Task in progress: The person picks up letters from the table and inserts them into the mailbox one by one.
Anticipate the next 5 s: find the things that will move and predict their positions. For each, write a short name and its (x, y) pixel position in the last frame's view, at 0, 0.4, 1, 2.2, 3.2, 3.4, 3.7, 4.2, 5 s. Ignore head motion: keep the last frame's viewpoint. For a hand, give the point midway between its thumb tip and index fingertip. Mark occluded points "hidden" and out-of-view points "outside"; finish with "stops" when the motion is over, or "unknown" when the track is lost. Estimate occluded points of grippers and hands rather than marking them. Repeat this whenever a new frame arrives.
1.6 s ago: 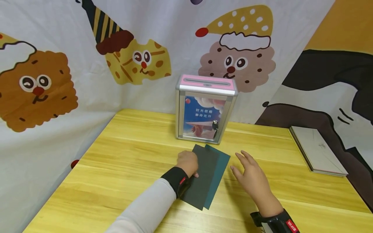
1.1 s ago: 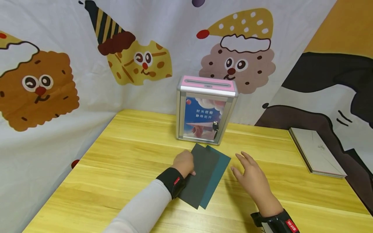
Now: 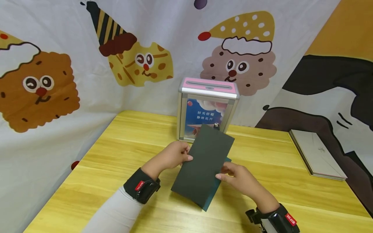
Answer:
black envelope: (203, 164) (215, 141) (227, 112) (217, 81) (223, 65) (224, 65) (225, 62) (228, 58) (218, 69)
left hand: (191, 158) (197, 141) (202, 104) (202, 75) (207, 73) (207, 73) (208, 72) (209, 67) (205, 75)
right hand: (220, 173) (225, 160) (237, 107) (233, 76) (235, 74) (235, 75) (235, 73) (237, 72) (230, 80)

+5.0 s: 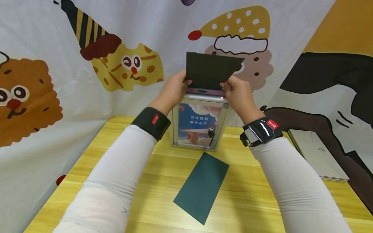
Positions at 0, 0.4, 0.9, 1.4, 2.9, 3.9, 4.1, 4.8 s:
black envelope: (210, 71) (207, 72) (206, 76) (204, 77) (204, 84) hidden hidden hidden
left hand: (196, 78) (194, 74) (192, 79) (191, 80) (192, 79) (191, 83) (192, 83) (193, 156)
right hand: (224, 82) (222, 87) (222, 81) (226, 75) (222, 81) (222, 85) (222, 84) (236, 137)

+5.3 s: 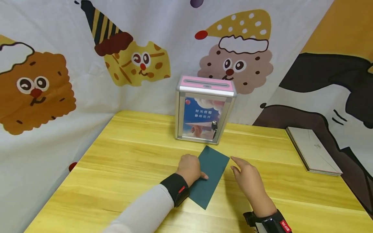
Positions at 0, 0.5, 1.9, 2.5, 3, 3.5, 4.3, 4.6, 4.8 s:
dark green envelope: (206, 175) (201, 176) (210, 142) (217, 118) (220, 91) (216, 73) (216, 67) stops
left hand: (201, 175) (196, 176) (191, 147) (192, 125) (198, 94) (199, 72) (200, 67) stops
right hand: (234, 163) (236, 168) (236, 156) unknown

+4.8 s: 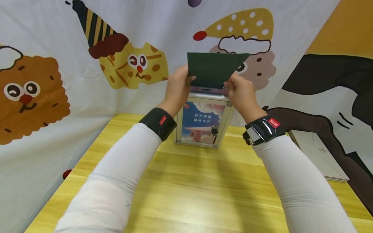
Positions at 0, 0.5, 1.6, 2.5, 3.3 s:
dark green envelope: (213, 69) (212, 74) (210, 77) (208, 80) (207, 84)
left hand: (199, 71) (198, 78) (194, 69) (193, 74) (195, 81)
right hand: (228, 82) (230, 77) (231, 83) (228, 72) (226, 81)

